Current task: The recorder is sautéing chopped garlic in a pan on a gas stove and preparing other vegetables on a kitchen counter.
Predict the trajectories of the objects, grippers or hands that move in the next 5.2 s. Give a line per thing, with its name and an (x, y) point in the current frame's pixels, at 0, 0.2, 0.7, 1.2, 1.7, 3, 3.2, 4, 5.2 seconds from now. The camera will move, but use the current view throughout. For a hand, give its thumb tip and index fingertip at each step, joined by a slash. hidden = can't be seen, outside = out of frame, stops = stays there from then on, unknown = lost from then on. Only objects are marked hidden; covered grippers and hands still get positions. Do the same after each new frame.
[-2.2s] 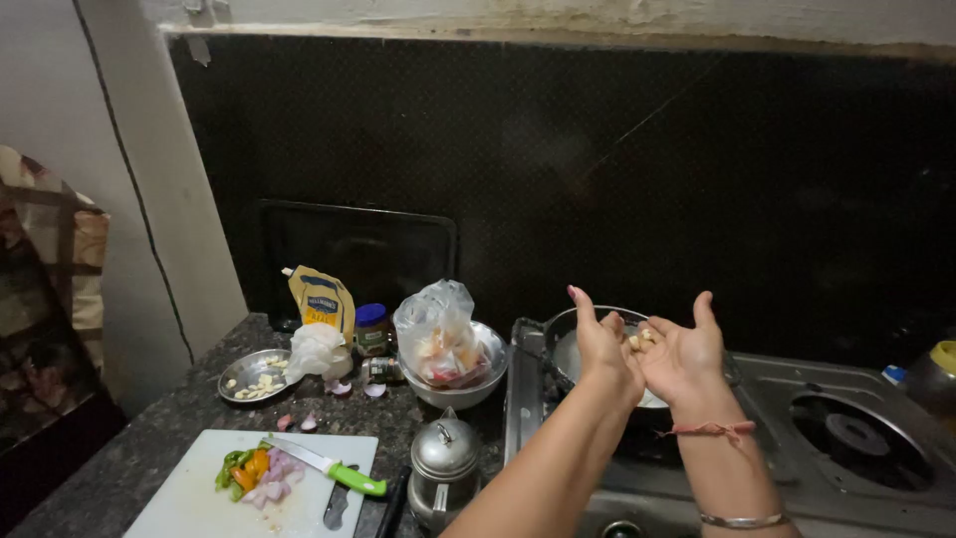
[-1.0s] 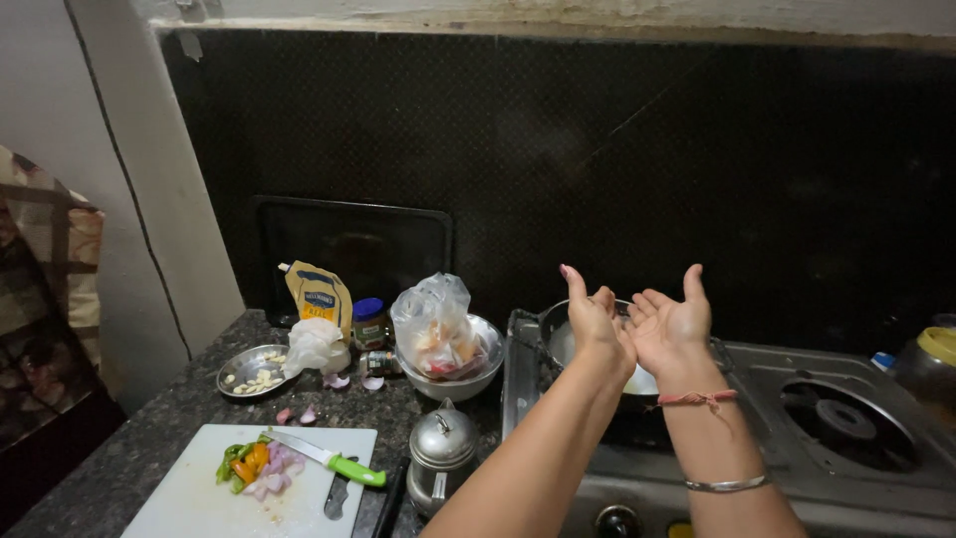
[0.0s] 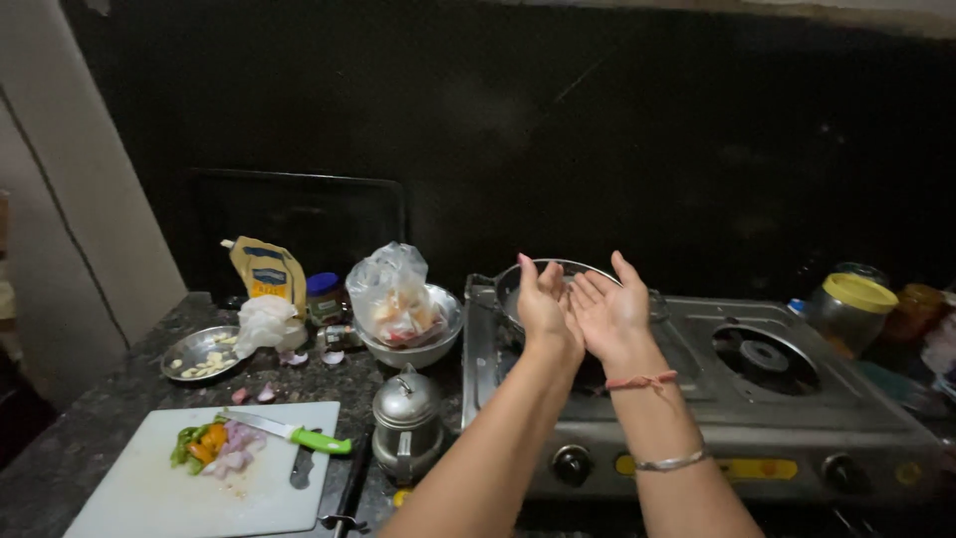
left hand: (519, 259)/(560, 263) (554, 264)/(573, 265) (577, 267)/(570, 249) (591, 320)/(594, 313) (800, 477)/(797, 455) unknown
right hand: (619, 255)/(582, 275) (600, 257)/(574, 257) (574, 248)/(564, 269) (585, 295)/(583, 318) (802, 454)/(773, 479) unknown

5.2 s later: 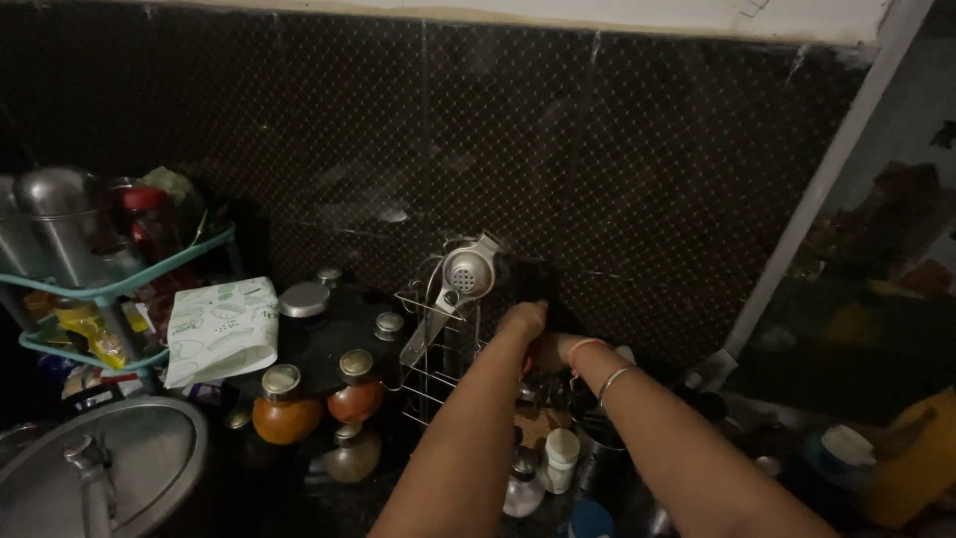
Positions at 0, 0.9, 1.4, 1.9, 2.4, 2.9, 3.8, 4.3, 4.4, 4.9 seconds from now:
steel fork: hidden hidden hidden hidden hidden hidden (644, 295) (681, 300) (682, 304) (708, 316)
left hand: (544, 298)/(533, 314) (523, 312)/(522, 326) (528, 311)/(524, 327) (523, 305)/(517, 326) (521, 307)/(515, 326) (530, 302)/(530, 333) (652, 296)/(655, 300) (697, 282)/(700, 288) (704, 287)/(704, 296) (715, 335)/(712, 342)
right hand: (526, 366)/(523, 370) (519, 367)/(525, 372) (531, 378)/(531, 379) (517, 365)/(519, 365) (510, 369)/(510, 361) (538, 315)/(538, 313) (667, 270)/(661, 267) (696, 259)/(687, 270) (693, 260)/(689, 272) (747, 356)/(727, 349)

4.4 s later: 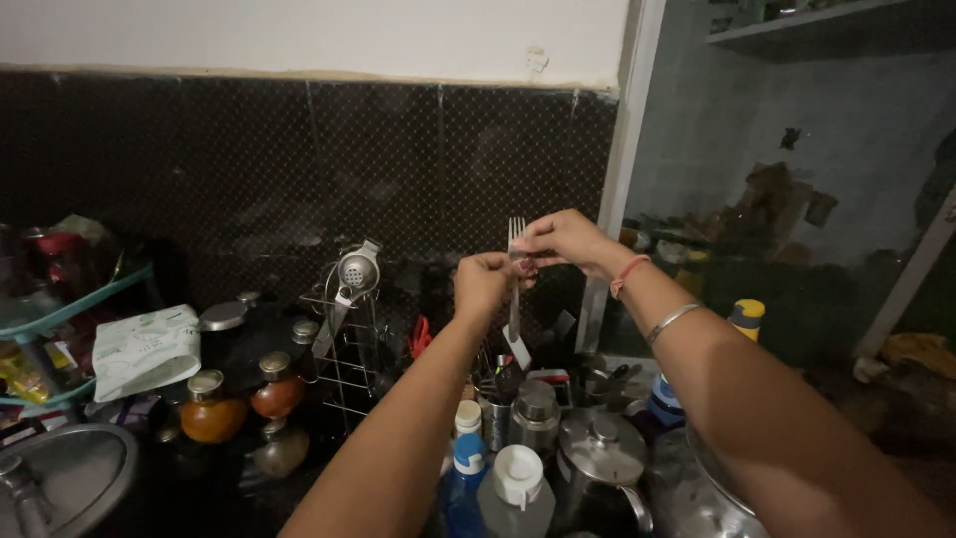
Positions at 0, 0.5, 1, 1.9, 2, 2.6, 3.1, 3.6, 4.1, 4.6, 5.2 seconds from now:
steel fork: (515, 273) (534, 280) (560, 305) (523, 299) (487, 291) outside hidden hidden hidden hidden hidden
left hand: (526, 259)/(529, 267) (539, 293)/(540, 299) (562, 320)/(564, 319) (531, 308)/(529, 312) (490, 298)/(494, 302) outside unknown
right hand: (517, 242)/(519, 251) (567, 308)/(558, 306) (600, 357)/(614, 369) (528, 278)/(522, 289) (487, 269)/(485, 285) outside unknown

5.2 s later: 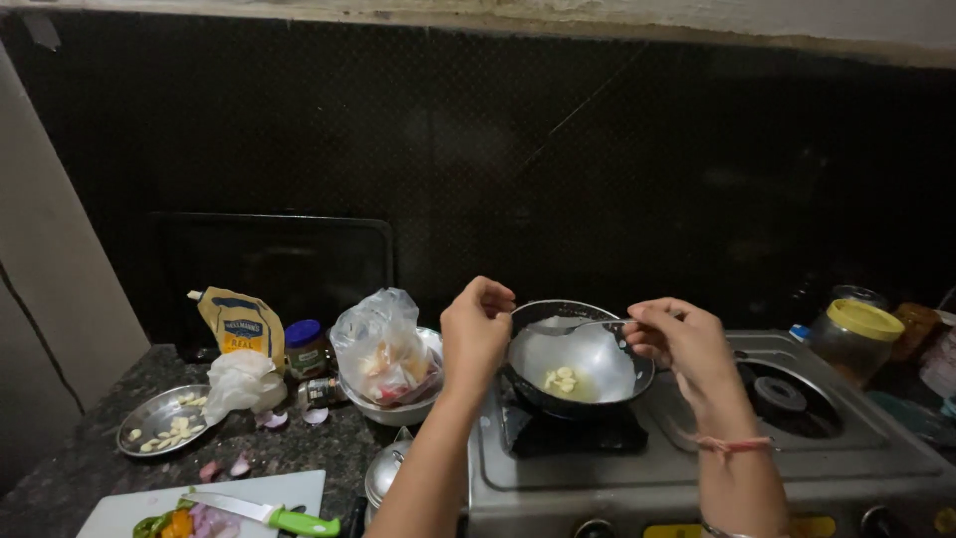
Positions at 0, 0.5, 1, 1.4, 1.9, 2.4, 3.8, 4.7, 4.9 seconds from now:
steel fork: (605, 323) (607, 357) (602, 344) (584, 341) (590, 345) (605, 344) (580, 347) (597, 355) (592, 360)
left hand: (499, 314)/(507, 299) (478, 301)/(484, 282) (483, 301)/(478, 289) (485, 300)/(481, 289) (483, 298)/(478, 289) (485, 300)/(481, 294) (489, 314)/(488, 312) (499, 323)/(497, 327) (495, 328)/(495, 330)
right hand: (640, 308)/(633, 313) (618, 332)/(622, 344) (613, 322)/(613, 326) (585, 320)/(585, 323) (592, 320)/(591, 328) (606, 318)/(606, 323) (595, 330)/(595, 332) (603, 344)/(603, 344) (611, 343)/(611, 344)

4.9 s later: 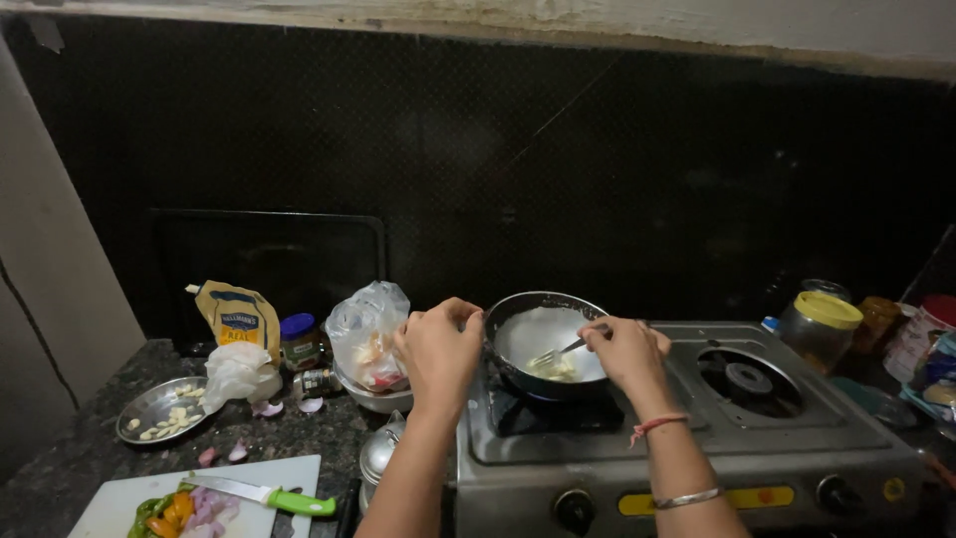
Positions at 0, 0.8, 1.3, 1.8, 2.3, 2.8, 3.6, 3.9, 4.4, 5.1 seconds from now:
steel fork: (571, 347) (586, 306) (540, 302) (344, 327) (302, 422) (269, 402) (240, 402) (220, 408) (219, 412) (179, 411)
left hand: (477, 314)/(477, 316) (462, 323)/(461, 323) (375, 307)/(383, 291) (273, 342)/(291, 326) (309, 430)/(319, 427) (262, 403)/(276, 403) (235, 405)/(249, 407) (214, 411)/(231, 409) (214, 419)/(227, 419) (171, 415)/(183, 415)
right hand: (588, 330)/(588, 332) (602, 303)/(595, 305) (564, 293)/(563, 295) (373, 361)/(377, 341) (295, 461)/(303, 451) (261, 475)/(259, 446) (245, 472)/(242, 460) (316, 428)/(321, 421) (250, 416)/(243, 401) (168, 445)/(189, 412)

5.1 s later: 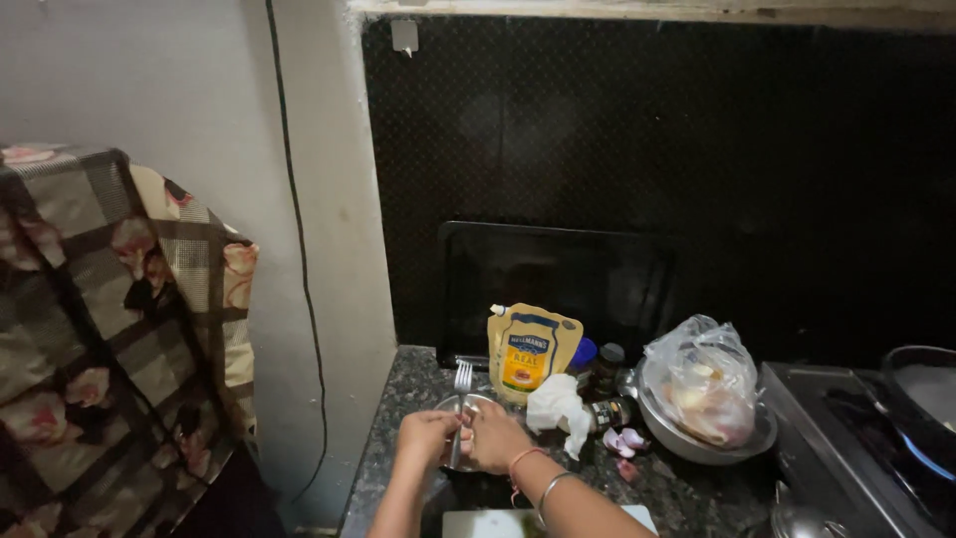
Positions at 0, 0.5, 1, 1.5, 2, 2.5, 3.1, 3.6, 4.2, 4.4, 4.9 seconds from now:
steel fork: (460, 412) (463, 414) (455, 411) (455, 410) (451, 411) (449, 418) (445, 420) (452, 426) (539, 348) (666, 333) outside
left hand: (455, 417)/(463, 417) (459, 418)/(467, 421) (449, 416)/(459, 419) (450, 411)/(459, 416) (446, 417)/(455, 419) (444, 428)/(452, 428) (442, 433)/(450, 432) (449, 423)/(457, 427) (531, 352)/(535, 356) (663, 332)/(665, 350) (872, 368)/(882, 365)
right hand: (460, 448)/(465, 414) (453, 455)/(454, 423) (449, 473)/(465, 456) (456, 465)/(455, 441) (458, 476)/(454, 432) (451, 457)/(458, 402) (451, 470)/(465, 423) (468, 461)/(476, 421) (547, 399)/(546, 346) (676, 357)/(677, 333) outside

